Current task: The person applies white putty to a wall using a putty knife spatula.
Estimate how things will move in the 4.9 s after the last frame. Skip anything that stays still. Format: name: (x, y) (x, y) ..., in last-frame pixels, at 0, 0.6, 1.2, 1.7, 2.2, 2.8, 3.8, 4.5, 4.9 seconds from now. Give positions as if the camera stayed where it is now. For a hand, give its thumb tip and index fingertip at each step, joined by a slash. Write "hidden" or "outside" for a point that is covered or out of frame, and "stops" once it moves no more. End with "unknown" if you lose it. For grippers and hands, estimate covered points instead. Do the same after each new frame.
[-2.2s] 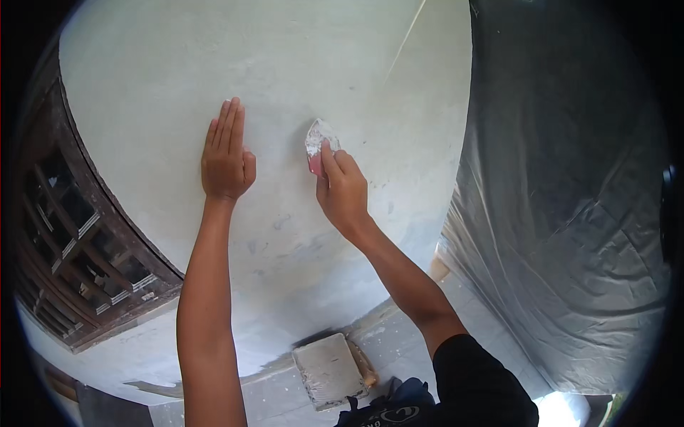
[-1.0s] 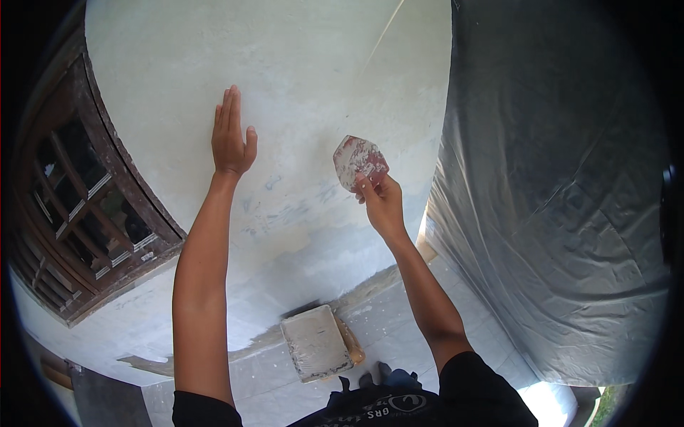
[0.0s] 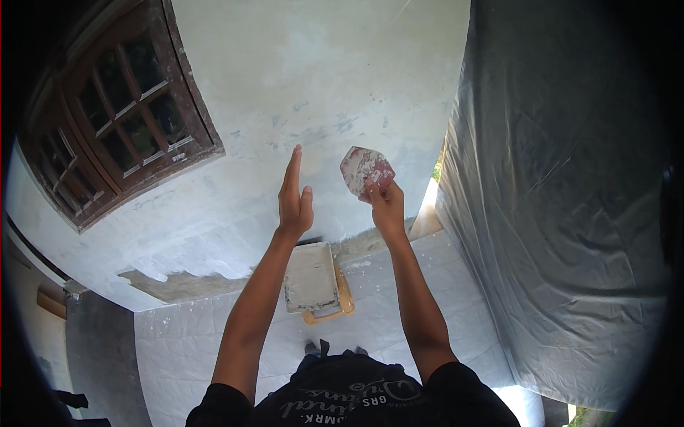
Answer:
red plastic putty spatula: (367, 172) (322, 209) (327, 273) (337, 296) (346, 299) (352, 293) (351, 274) (361, 273) (362, 285)
left hand: (306, 190)/(297, 150) (266, 230)/(260, 199) (274, 273)/(272, 252) (302, 293)/(300, 278) (317, 299)/(315, 284) (322, 297)/(320, 285) (327, 287)/(326, 277) stops
right hand: (368, 178)/(365, 177) (322, 213)/(325, 212) (328, 276)/(333, 272) (337, 298)/(342, 296) (347, 300)/(351, 298) (352, 295)/(356, 293) (353, 276)/(357, 274) (361, 276)/(366, 273) (363, 287)/(367, 284)

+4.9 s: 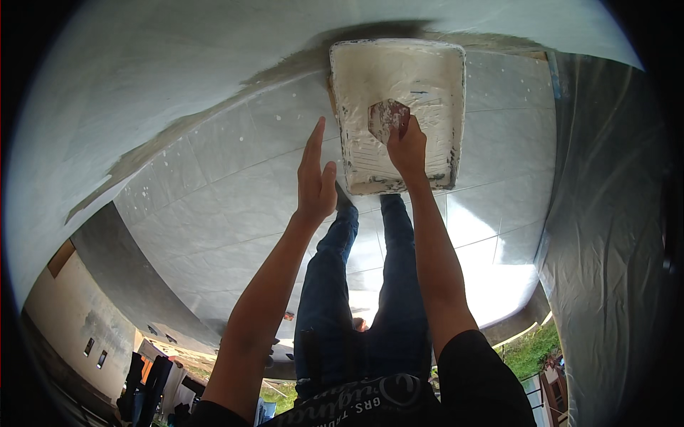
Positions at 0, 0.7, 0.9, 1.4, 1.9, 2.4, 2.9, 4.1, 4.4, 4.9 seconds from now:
red plastic putty spatula: (388, 121) (372, 125) (373, 129) (374, 136) (398, 135) (509, 160) hidden hidden hidden hidden
right hand: (391, 126)/(400, 120) (375, 131)/(383, 124) (373, 133)/(380, 129) (375, 138)/(378, 133) (403, 139)/(398, 131) (520, 181)/(512, 146) unknown

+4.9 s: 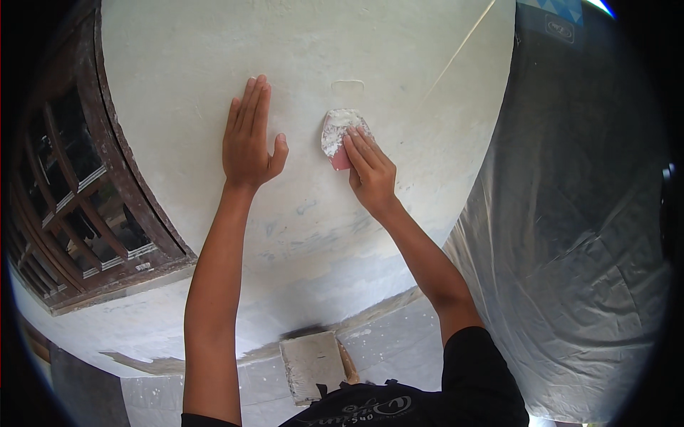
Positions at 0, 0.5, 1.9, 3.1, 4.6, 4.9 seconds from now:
red plastic putty spatula: (345, 137) (344, 116) (371, 111) (349, 116) (355, 142) (406, 115)
right hand: (358, 154)/(348, 134) (354, 141)/(347, 114) (372, 135)/(376, 110) (353, 145)/(354, 115) (350, 162)/(347, 151) (402, 126)/(408, 106)

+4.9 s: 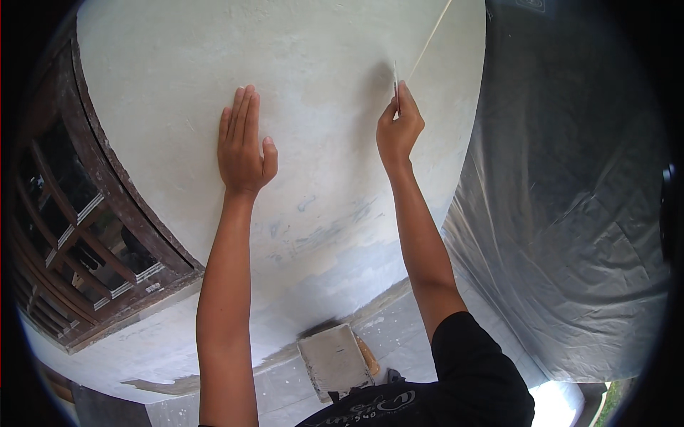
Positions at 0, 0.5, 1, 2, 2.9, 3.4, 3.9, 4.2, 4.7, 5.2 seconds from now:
red plastic putty spatula: (395, 94) (382, 120) (330, 154) (348, 147) (321, 162) (347, 149) (346, 161) (346, 170) (349, 180) (361, 169)
right hand: (393, 105)/(396, 85) (375, 135)/(379, 110) (338, 168)/(335, 142) (343, 162)/(342, 152) (330, 182)/(326, 161) (360, 159)/(357, 149) (366, 169)/(359, 155) (363, 174)/(362, 161) (369, 171)/(358, 166) (372, 164)/(363, 160)

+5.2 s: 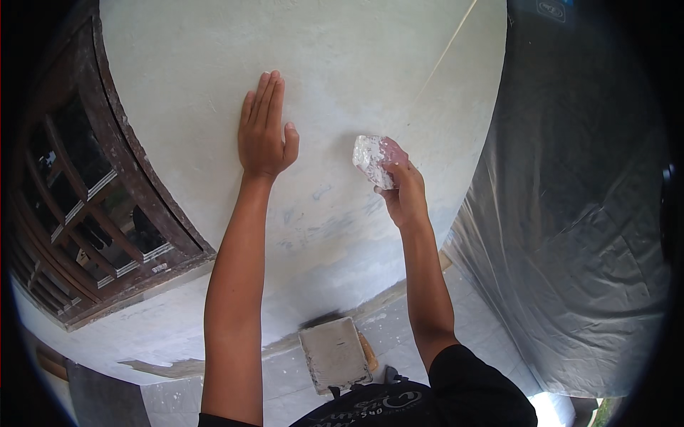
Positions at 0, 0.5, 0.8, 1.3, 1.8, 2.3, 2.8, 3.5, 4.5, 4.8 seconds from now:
red plastic putty spatula: (379, 161) (333, 89) (321, 126) (321, 98) (368, 135) (366, 133) (330, 167) (421, 147) (354, 121) (328, 173)
right hand: (391, 157)/(382, 152) (347, 112)/(335, 85) (330, 148)/(322, 121) (334, 121)/(322, 94) (365, 147)/(360, 141) (358, 149)/(366, 119) (334, 190)/(333, 160) (411, 159)/(408, 153) (349, 144)/(360, 118) (324, 199)/(331, 170)

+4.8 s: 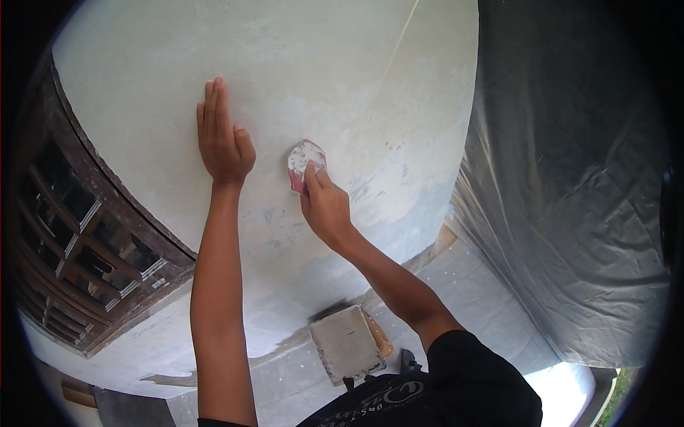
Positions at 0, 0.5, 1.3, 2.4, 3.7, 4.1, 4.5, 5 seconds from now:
red plastic putty spatula: (307, 165) (317, 166) (325, 290) (346, 354) stops
left hand: (233, 124)/(222, 82) (235, 129)/(215, 90) (259, 320)/(242, 289) (298, 358)/(294, 342) (312, 363)/(309, 350) stops
right hand: (307, 192)/(310, 162) (323, 181)/(322, 160) (329, 296)/(327, 295) (347, 356)/(350, 351) stops

